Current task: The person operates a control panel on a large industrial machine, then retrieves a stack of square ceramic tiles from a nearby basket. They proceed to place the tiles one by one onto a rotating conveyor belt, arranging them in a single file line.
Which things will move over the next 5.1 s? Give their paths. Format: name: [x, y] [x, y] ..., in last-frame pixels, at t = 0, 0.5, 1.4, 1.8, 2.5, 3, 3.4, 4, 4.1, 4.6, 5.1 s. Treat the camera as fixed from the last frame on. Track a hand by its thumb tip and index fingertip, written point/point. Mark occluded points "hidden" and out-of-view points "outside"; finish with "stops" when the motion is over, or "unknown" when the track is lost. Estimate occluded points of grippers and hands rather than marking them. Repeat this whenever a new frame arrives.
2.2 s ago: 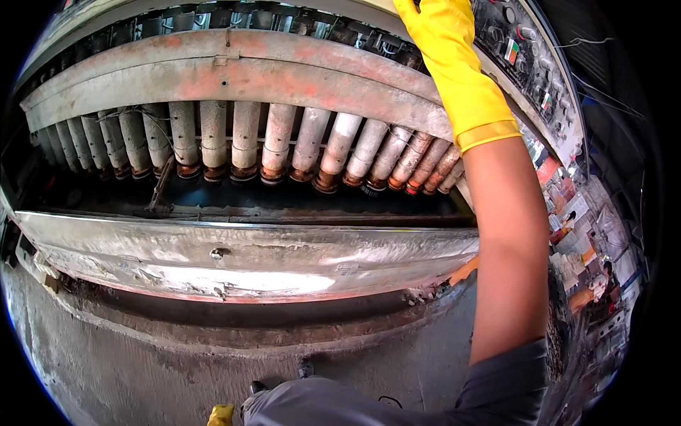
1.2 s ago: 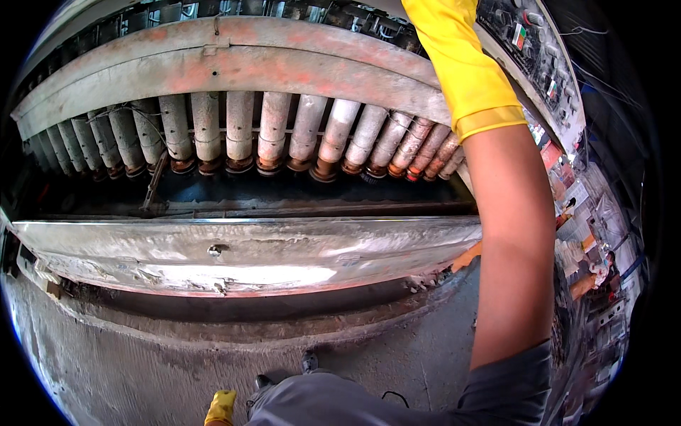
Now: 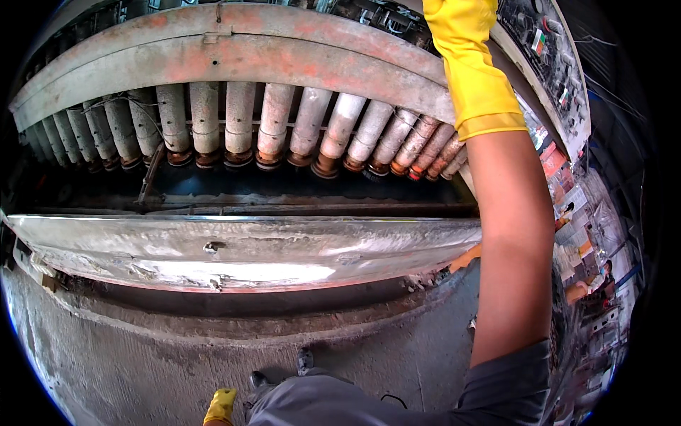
left hand: [235, 390]/[229, 391] [263, 311]/[260, 307] [293, 208]/[281, 198] [289, 202]/[275, 193] [289, 203]/[277, 198] [290, 204]/[278, 202] [288, 207]/[277, 203] [294, 205]/[281, 200] [296, 206]/[283, 200] [303, 226]/[292, 213] [293, 256]/[290, 227]
right hand: outside outside outside outside outside outside outside outside outside [405, 71]/[421, 38] [484, 63]/[507, 30]

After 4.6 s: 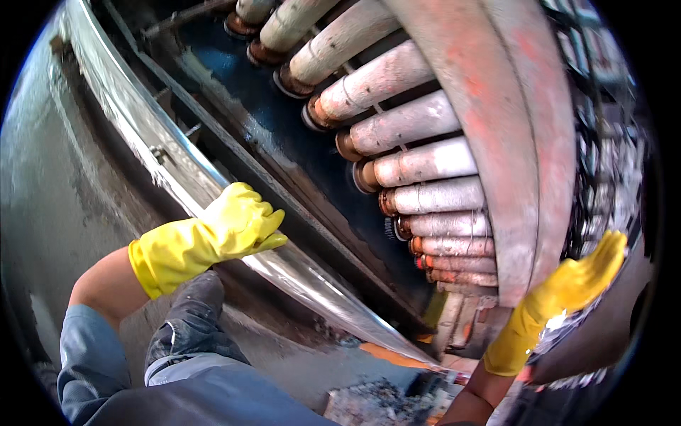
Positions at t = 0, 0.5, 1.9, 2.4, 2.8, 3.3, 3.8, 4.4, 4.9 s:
left hand: [276, 238]/[279, 212] [233, 258]/[258, 232] [117, 250]/[120, 237] [98, 271]/[93, 261] [83, 274]/[81, 264] [55, 281]/[56, 276] [23, 271]/[25, 267] unknown

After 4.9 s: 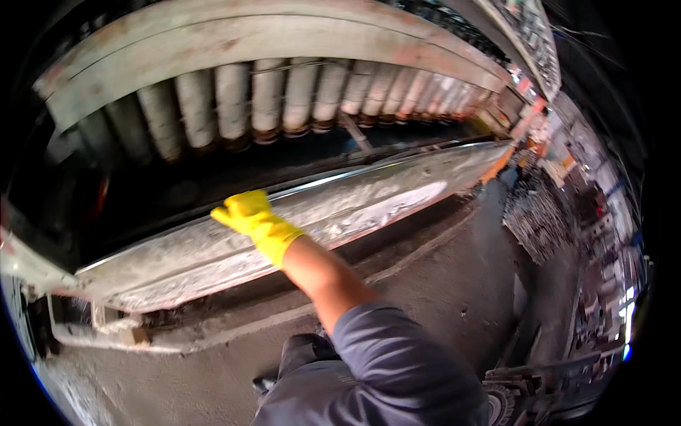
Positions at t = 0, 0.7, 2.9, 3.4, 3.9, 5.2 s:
left hand: [119, 360]/[109, 354] [109, 293]/[96, 271] unknown
right hand: [216, 213]/[235, 208] [229, 206]/[237, 201] [203, 208]/[209, 202] [194, 207]/[199, 200] [214, 208]/[220, 204] [217, 198]/[227, 195]

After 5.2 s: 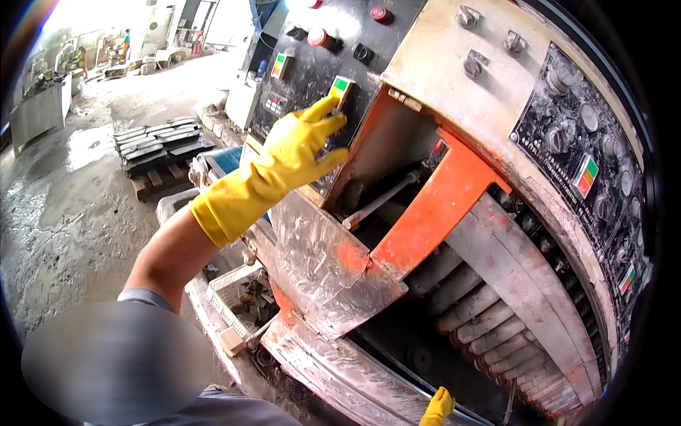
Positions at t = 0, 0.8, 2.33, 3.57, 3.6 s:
left hand: [342, 155]/[344, 119] [339, 128]/[330, 98] unknown

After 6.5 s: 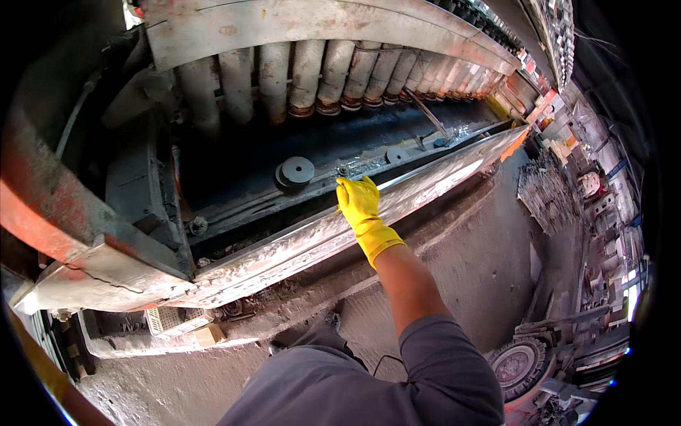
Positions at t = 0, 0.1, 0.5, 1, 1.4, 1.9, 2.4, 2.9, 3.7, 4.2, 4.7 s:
stack of grey polishing discs: [296, 173] [296, 173] [296, 173] [296, 173] [296, 173] [287, 179] [308, 165] [326, 184] stops
right hand: [340, 187]/[341, 181] [339, 188]/[339, 180] [344, 202]/[344, 189] [426, 158]/[426, 148] [426, 157]/[423, 149] [398, 165]/[387, 145] [406, 160]/[401, 152] [412, 160]/[404, 155] [447, 122]/[446, 120] [444, 153]/[439, 144] [446, 155]/[441, 149]

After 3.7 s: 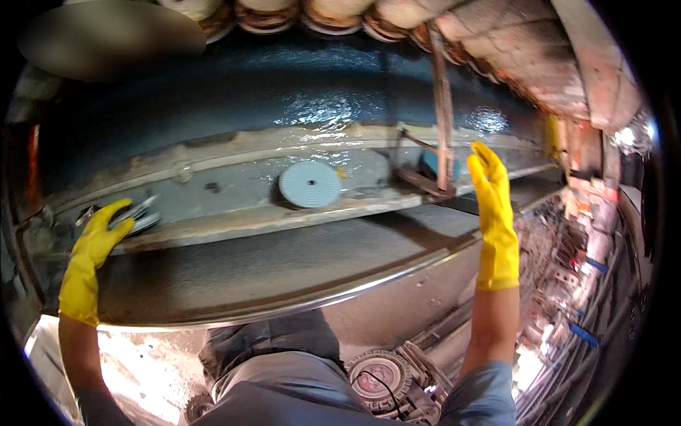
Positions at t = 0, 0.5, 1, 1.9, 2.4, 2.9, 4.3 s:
stack of grey polishing discs: [133, 219] [139, 212] [137, 218] [134, 220] [144, 219] [149, 220] [127, 225]
light blue polishing disc with grey back: [310, 184] [310, 184] [310, 184] [310, 184] [298, 180] [225, 204] [238, 201]
dark polishing disc: [436, 163] [439, 164] [442, 170] [309, 186] [295, 179] [219, 200] [158, 215]
left hand: [129, 225]/[127, 202] [131, 218]/[123, 198] [132, 224]/[123, 206] [119, 222]/[112, 207] [139, 232]/[139, 213] [142, 233]/[141, 213] [123, 233]/[128, 226]
right hand: [471, 160]/[476, 146] [435, 177]/[441, 154] [436, 184]/[440, 162] [338, 180]/[348, 146] [290, 202]/[308, 159] [215, 204]/[238, 184] [177, 221]/[184, 213]

